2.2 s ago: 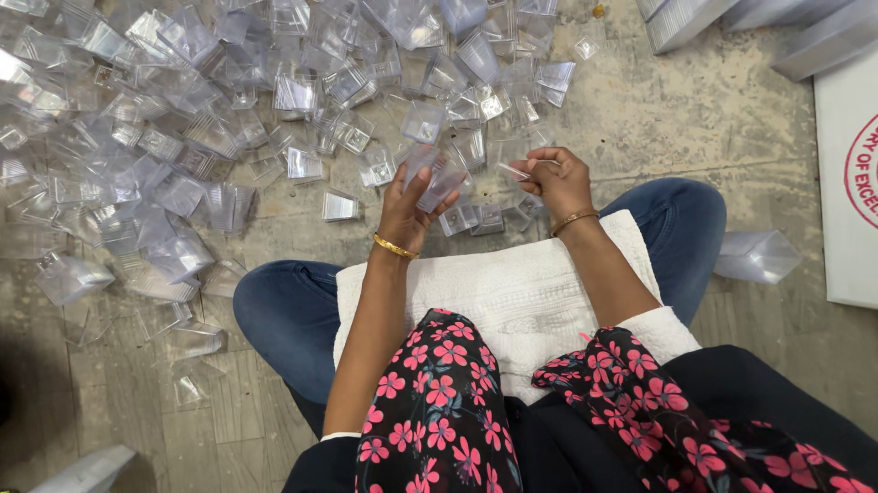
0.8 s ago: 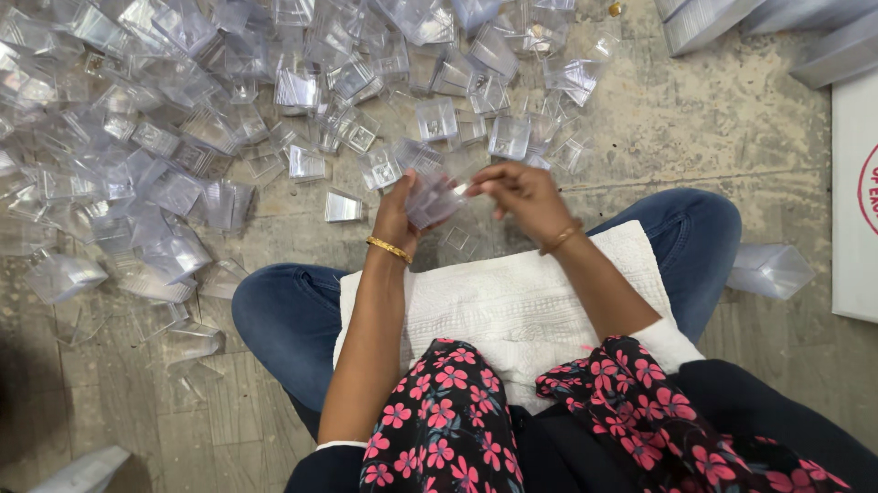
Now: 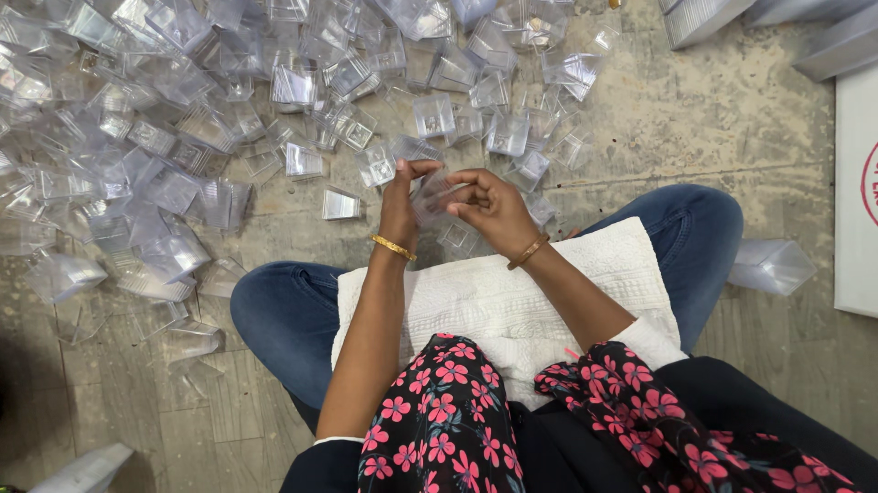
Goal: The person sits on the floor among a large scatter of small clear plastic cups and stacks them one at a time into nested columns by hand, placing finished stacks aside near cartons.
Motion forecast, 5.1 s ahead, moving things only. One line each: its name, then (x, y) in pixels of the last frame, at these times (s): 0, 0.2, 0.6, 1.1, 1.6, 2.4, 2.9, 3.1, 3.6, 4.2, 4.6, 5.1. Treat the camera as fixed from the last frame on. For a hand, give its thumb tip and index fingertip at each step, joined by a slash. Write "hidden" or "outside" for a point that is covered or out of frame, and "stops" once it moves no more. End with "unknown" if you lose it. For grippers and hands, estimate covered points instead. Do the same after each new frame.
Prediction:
stack of nested clear plastic cups: (434, 200) (439, 196) (439, 191) (443, 198) (446, 192) (436, 217) (439, 220) (443, 223) (446, 224) (444, 225) (446, 227) (381, 191)
short stack of clear plastic cups: (508, 133) (508, 133) (508, 133) (508, 133) (508, 133) (509, 156) (479, 183) (483, 191) (489, 183) (493, 188) (495, 190) hidden
left hand: (396, 159)/(435, 164) (405, 164)/(445, 170) (407, 163)/(445, 165) (435, 176)/(448, 164) (466, 200)/(452, 153) (441, 176)/(448, 178) (448, 184)/(452, 180) (453, 189)/(455, 181) (454, 190)/(462, 201) (452, 190)/(462, 182) (453, 193)/(465, 180) (346, 176)/(365, 156)
right hand: (454, 209)/(451, 182) (463, 210)/(464, 188) (473, 202)/(466, 182) (476, 196)/(466, 175) (475, 199)/(464, 176) (507, 185)/(519, 133) (494, 202)/(493, 147) (497, 198)/(494, 158) (501, 211)/(497, 156) (507, 213)/(503, 162) (506, 219)/(499, 167) (454, 175)/(440, 155)

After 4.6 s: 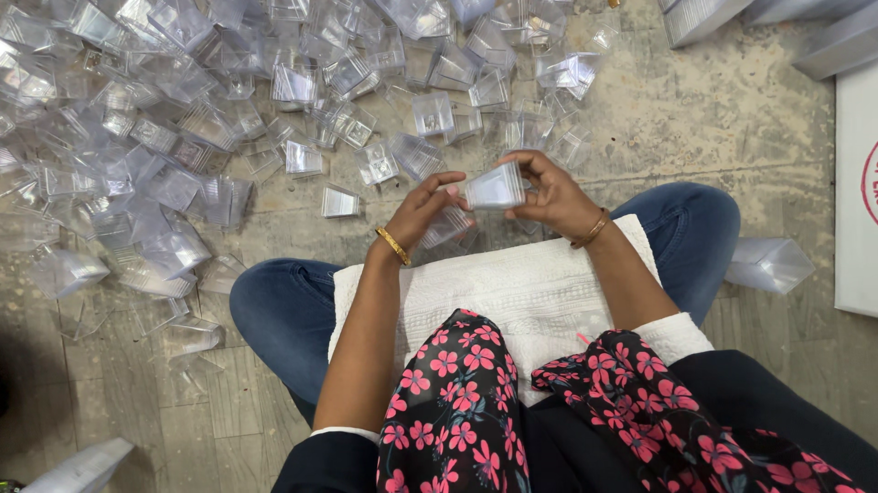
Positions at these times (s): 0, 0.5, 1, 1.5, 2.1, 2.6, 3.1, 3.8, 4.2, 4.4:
stack of nested clear plastic cups: (446, 226) (381, 189) (438, 207) (457, 233) (444, 229) (445, 231) (445, 227) (416, 205) (444, 225) (433, 219)
small clear plastic cup: hidden (527, 163) (490, 173) (485, 199) hidden hidden hidden hidden hidden hidden
small clear plastic cup: hidden hidden hidden (523, 135) (528, 141) (499, 163) (474, 178) hidden hidden hidden
small clear plastic cup: hidden hidden hidden hidden hidden hidden hidden (466, 225) (463, 191) (445, 170)
left hand: (453, 192)/(465, 179) (346, 174)/(365, 155) (416, 165)/(430, 171) (457, 197)/(464, 187) (436, 179)/(445, 191) (447, 189)/(448, 179) (450, 187)/(455, 189) (394, 166)/(407, 160) (445, 187)/(447, 188) (427, 179)/(438, 180)
right hand: (506, 218)/(499, 165) (454, 174)/(440, 154) (500, 153)/(496, 147) (488, 182)/(480, 175) (538, 151)/(535, 126) (516, 158)/(514, 150) (500, 174)/(492, 171) (494, 218)/(498, 212) (489, 175)/(483, 174) (479, 156)/(481, 153)

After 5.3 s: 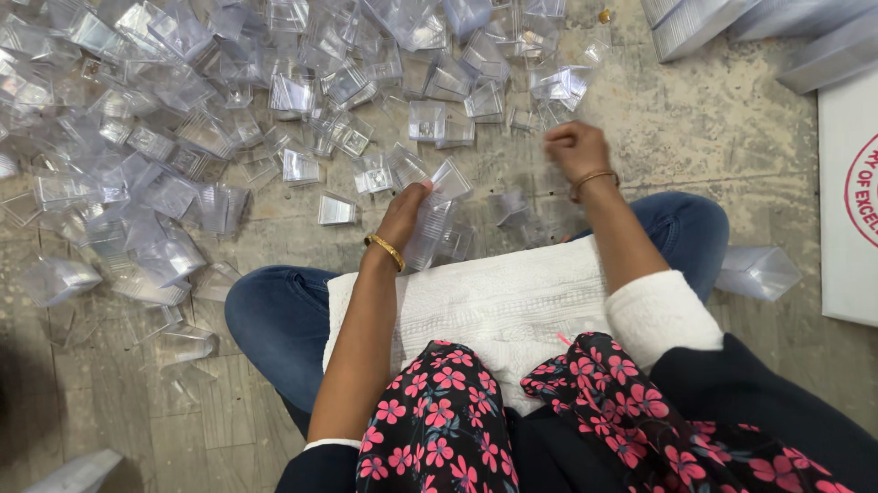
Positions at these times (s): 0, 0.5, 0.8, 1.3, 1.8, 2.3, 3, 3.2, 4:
stack of nested clear plastic cups: (432, 226) (435, 228) (439, 232) (441, 239) (405, 203) (415, 206) (412, 209) (414, 207) (448, 230)
small clear plastic cup: (451, 181) (460, 178) (464, 184) (476, 192) (487, 213) (487, 179) (487, 179) (487, 179) hidden
small clear plastic cup: hidden hidden hidden hidden hidden hidden hidden (578, 129) (463, 197)
left hand: (425, 184)/(438, 193) (431, 184)/(445, 194) (440, 191)/(451, 197) (445, 196)/(452, 201) (382, 162)/(391, 165) (402, 172)/(405, 178) (403, 173)/(404, 176) (405, 173)/(404, 176) (444, 197)/(443, 176)
right hand: (548, 146)/(543, 138) (490, 197)/(480, 150) (483, 200)/(476, 167) (496, 191)/(490, 177) (485, 228)/(492, 188) (509, 145)/(513, 120) (553, 139)/(545, 121) (575, 129)/(569, 120) (466, 180)/(458, 170)

